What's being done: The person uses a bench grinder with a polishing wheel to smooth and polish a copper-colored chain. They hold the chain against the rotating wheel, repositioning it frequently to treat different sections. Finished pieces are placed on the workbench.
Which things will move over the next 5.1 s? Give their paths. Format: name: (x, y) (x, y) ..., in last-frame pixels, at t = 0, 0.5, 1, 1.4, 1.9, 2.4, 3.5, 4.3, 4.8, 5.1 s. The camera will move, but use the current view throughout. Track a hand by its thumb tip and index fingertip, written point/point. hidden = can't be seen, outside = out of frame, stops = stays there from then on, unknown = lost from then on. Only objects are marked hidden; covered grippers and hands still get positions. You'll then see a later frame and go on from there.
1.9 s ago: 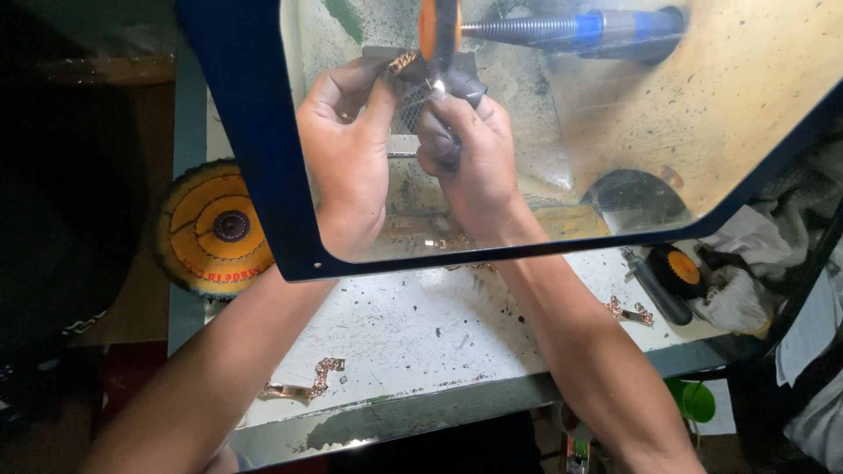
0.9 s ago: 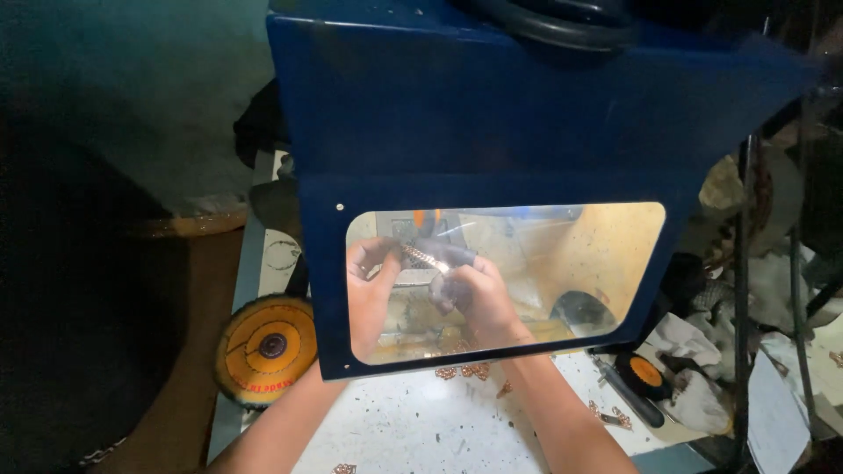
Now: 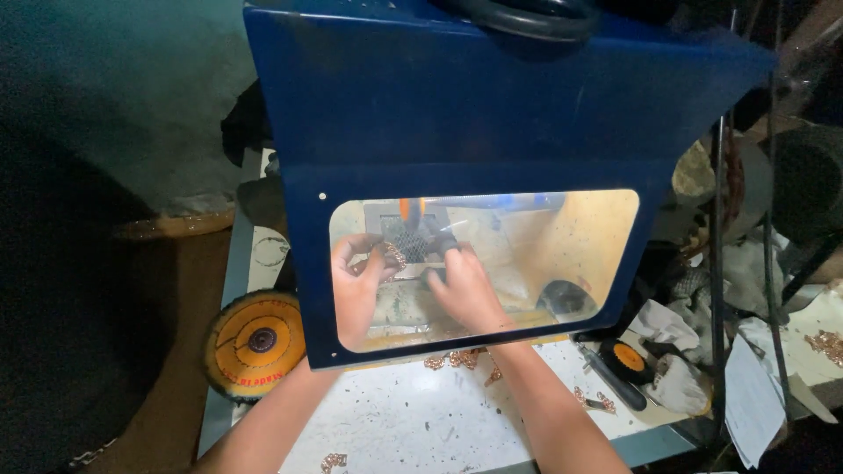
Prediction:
copper-colored chain bracelet: (396, 254) (394, 257) (389, 260) (388, 255) (398, 257) (425, 261) (416, 255) (421, 231) stops
left hand: (383, 246)/(381, 235) (382, 245)/(381, 231) (377, 247)/(379, 234) (381, 248)/(381, 237) (383, 244)/(383, 233) (421, 276)/(426, 268) (397, 248)/(397, 232) (409, 211)/(399, 201) (399, 218)/(387, 212) (399, 218)/(385, 213)
right hand: (433, 273)/(440, 270) (419, 254)/(431, 238) (410, 243)/(432, 210) (414, 234)/(436, 209) (428, 259)/(436, 271) (418, 258)/(423, 236) (423, 261)/(412, 256) (423, 236)/(433, 248) (415, 229)/(424, 244) (422, 235)/(432, 256)

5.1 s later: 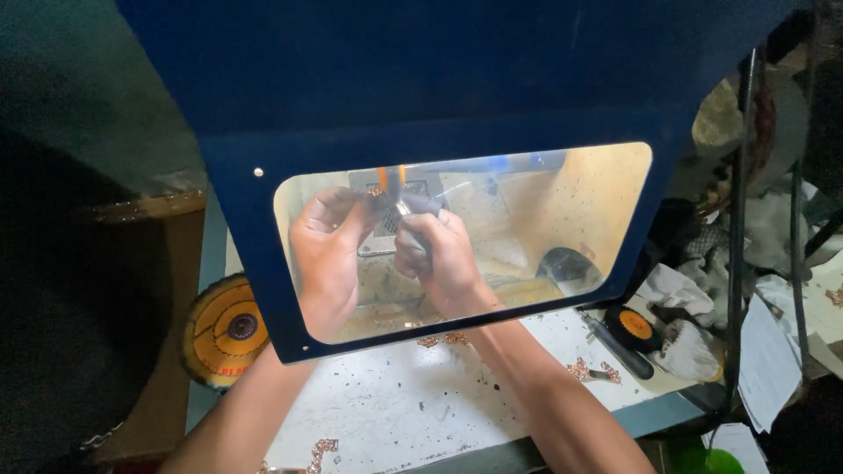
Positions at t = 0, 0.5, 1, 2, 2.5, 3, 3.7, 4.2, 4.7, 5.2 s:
left hand: (375, 191)/(360, 187) (381, 192)/(363, 187) (377, 193)/(364, 185) (383, 199)/(374, 183) (390, 194)/(382, 180) (386, 195)/(380, 180) (386, 200)/(379, 184) stops
right hand: (401, 210)/(412, 233) (403, 219)/(418, 244) (405, 221)/(404, 235) (387, 218)/(384, 238) (390, 207)/(403, 239) (386, 202)/(399, 238) (386, 201)/(402, 239) (391, 208)/(404, 243) (391, 211)/(405, 239) (394, 215)/(394, 243)

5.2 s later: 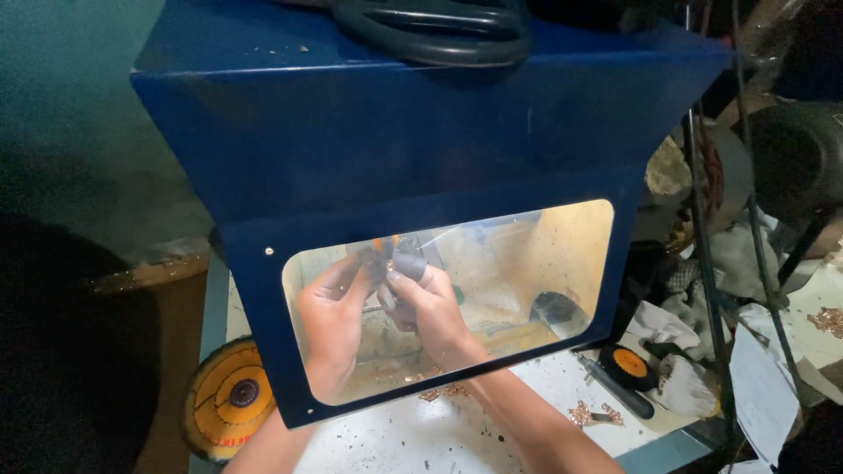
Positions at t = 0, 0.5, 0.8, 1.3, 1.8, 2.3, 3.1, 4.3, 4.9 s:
right hand: (386, 271)/(387, 297) (386, 271)/(378, 295) (386, 275)/(369, 296) (384, 271)/(369, 286) (385, 272)/(369, 273) (386, 273)/(368, 275) (385, 269)/(376, 278) (386, 278)/(366, 281) (389, 286)/(365, 282)

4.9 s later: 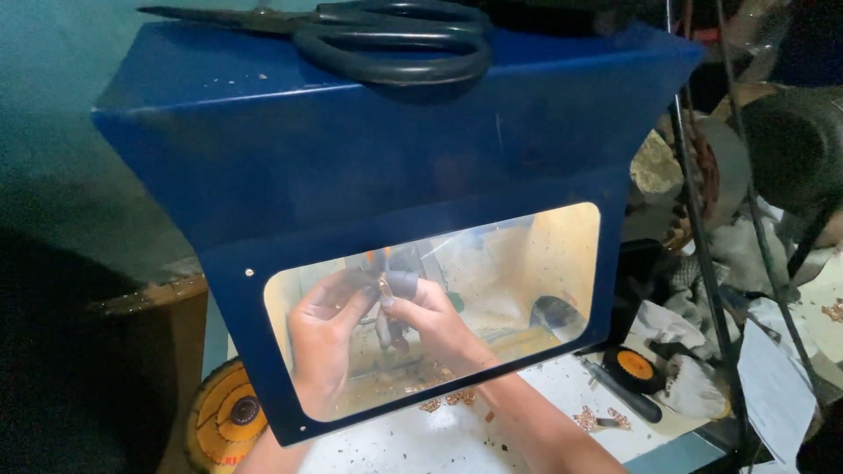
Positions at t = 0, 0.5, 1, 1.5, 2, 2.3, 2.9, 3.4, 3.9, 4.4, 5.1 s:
copper-colored chain bracelet: (385, 286) (382, 311) (388, 300) (378, 295) (371, 299) (369, 300) (366, 299) (366, 302) (374, 301) (378, 283) (380, 277)
green polishing compound bar: (456, 302) hidden hidden hidden hidden hidden (381, 301) (391, 288) (408, 310) hidden hidden
right hand: (381, 298)/(356, 295) (387, 329)/(374, 333) (401, 314)/(399, 318) (395, 329)/(373, 314) (413, 331)/(417, 317) (418, 324)/(417, 306) (375, 294)/(396, 262) (380, 286)/(400, 260) (365, 313)/(373, 297) (373, 287)/(372, 304) (375, 276)/(376, 300)

